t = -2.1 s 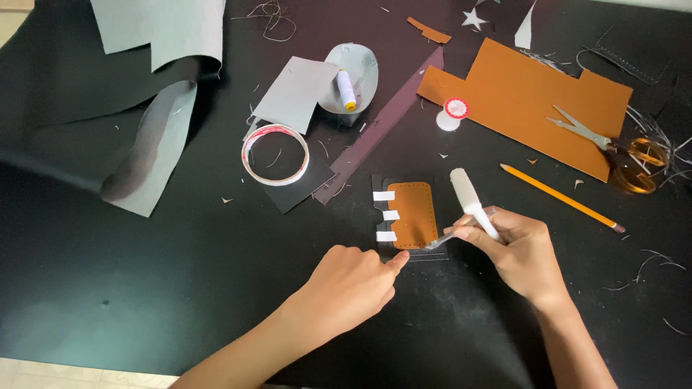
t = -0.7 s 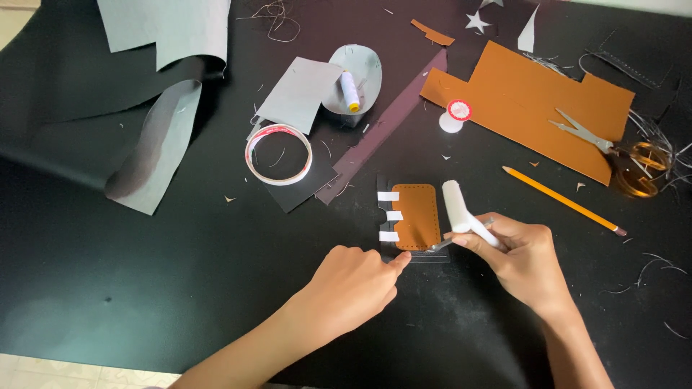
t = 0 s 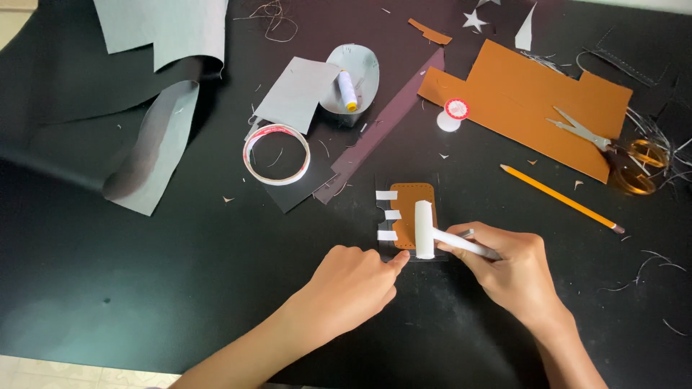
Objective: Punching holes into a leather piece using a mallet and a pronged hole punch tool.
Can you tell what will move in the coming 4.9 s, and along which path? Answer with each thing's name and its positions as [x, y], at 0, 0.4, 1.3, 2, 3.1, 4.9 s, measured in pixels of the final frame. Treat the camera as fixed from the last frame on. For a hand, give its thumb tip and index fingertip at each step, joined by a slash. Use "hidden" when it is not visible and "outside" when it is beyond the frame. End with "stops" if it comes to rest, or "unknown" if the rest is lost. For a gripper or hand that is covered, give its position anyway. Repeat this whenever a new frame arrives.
white mallet: [439, 236] [433, 239] [422, 245] [498, 212] [481, 238] [661, 200]
metal pronged hole punch: [460, 236] [456, 236] [448, 239] [439, 232] [443, 235] [446, 238]
left hand: [382, 279]/[403, 254] [385, 280]/[401, 254] [396, 259]/[389, 255] [439, 249]/[430, 242] [447, 248]/[441, 241] [442, 246]/[439, 243]
right hand: [448, 250]/[445, 242] [447, 251]/[440, 245] [447, 249]/[436, 247] [505, 254]/[497, 239] [537, 292]/[519, 288] [567, 313]/[557, 305]

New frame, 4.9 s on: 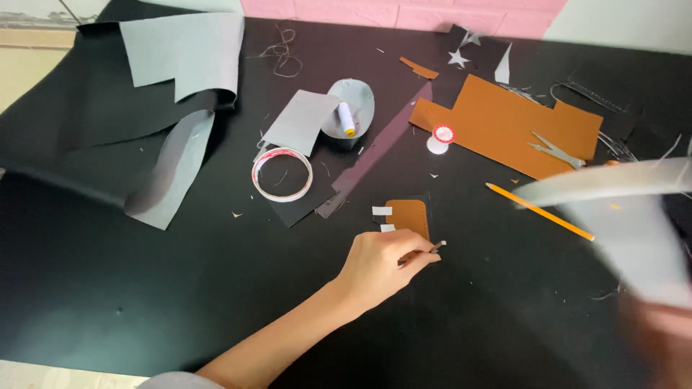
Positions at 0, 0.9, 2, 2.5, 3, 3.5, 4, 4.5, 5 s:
white mallet: [627, 211] [611, 231] [470, 258] [475, 249] [477, 252] [517, 228] [439, 261] [456, 231] [451, 230]
metal pronged hole punch: [437, 247] [435, 245] [433, 248] [432, 248] [431, 248] [433, 246] [435, 241] [424, 254] [420, 254]
left hand: [433, 254]/[430, 253] [435, 257]/[426, 252] [433, 261]/[422, 257] [435, 258]/[421, 256] [434, 262]/[421, 258] [426, 258]/[430, 248] [397, 268]/[387, 280] [396, 271]/[396, 275] [392, 272]/[388, 279]
right hand: [553, 319]/[544, 312] [606, 304]/[581, 293] [551, 319]/[548, 305] [555, 319]/[559, 298] [554, 317]/[545, 312] [446, 264]/[452, 239] [429, 257]/[423, 255] [426, 249]/[430, 241] [425, 250]/[426, 243]

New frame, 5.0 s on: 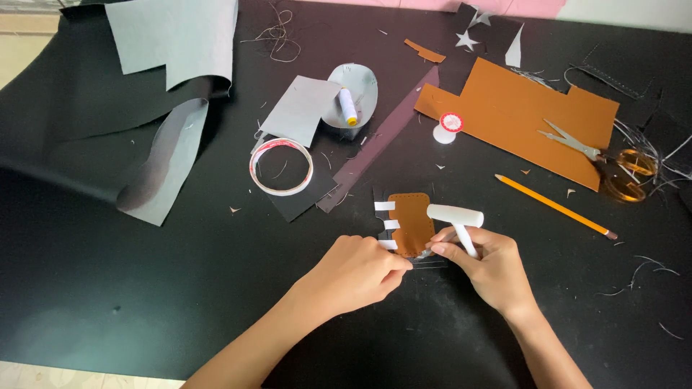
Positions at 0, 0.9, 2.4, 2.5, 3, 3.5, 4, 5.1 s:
white mallet: [461, 227] [457, 230] [440, 251] [440, 251] [419, 261] [437, 252] [424, 263] [432, 259]
metal pronged hole punch: [427, 252] [427, 252] [448, 236] [448, 236] [433, 241] [448, 233] [438, 243] [443, 238]
left hand: [398, 271]/[394, 277] [399, 270]/[394, 277] [390, 270]/[382, 285] [389, 269]/[381, 284] [377, 227]/[381, 230] [390, 263]/[387, 276] [387, 264]/[388, 273] [384, 268]/[392, 266]
right hand: [432, 247]/[434, 240] [429, 248]/[432, 241] [440, 251]/[435, 250] [440, 251]/[435, 249] [422, 250]/[421, 257] [436, 250]/[434, 248] [430, 250]/[426, 256] [427, 251]/[427, 256]

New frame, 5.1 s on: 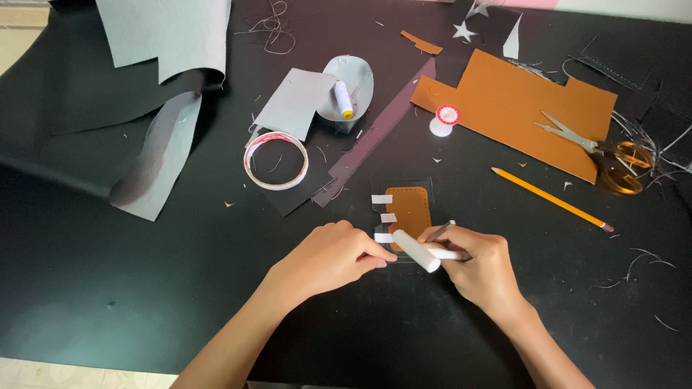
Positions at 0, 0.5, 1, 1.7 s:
left hand: [380, 263]/[388, 260] [381, 263]/[391, 258] [380, 264]/[390, 262] [380, 264]/[376, 273]
right hand: [423, 245]/[424, 250] [430, 249]/[426, 252] [432, 252]/[427, 257] [445, 260]/[432, 262]

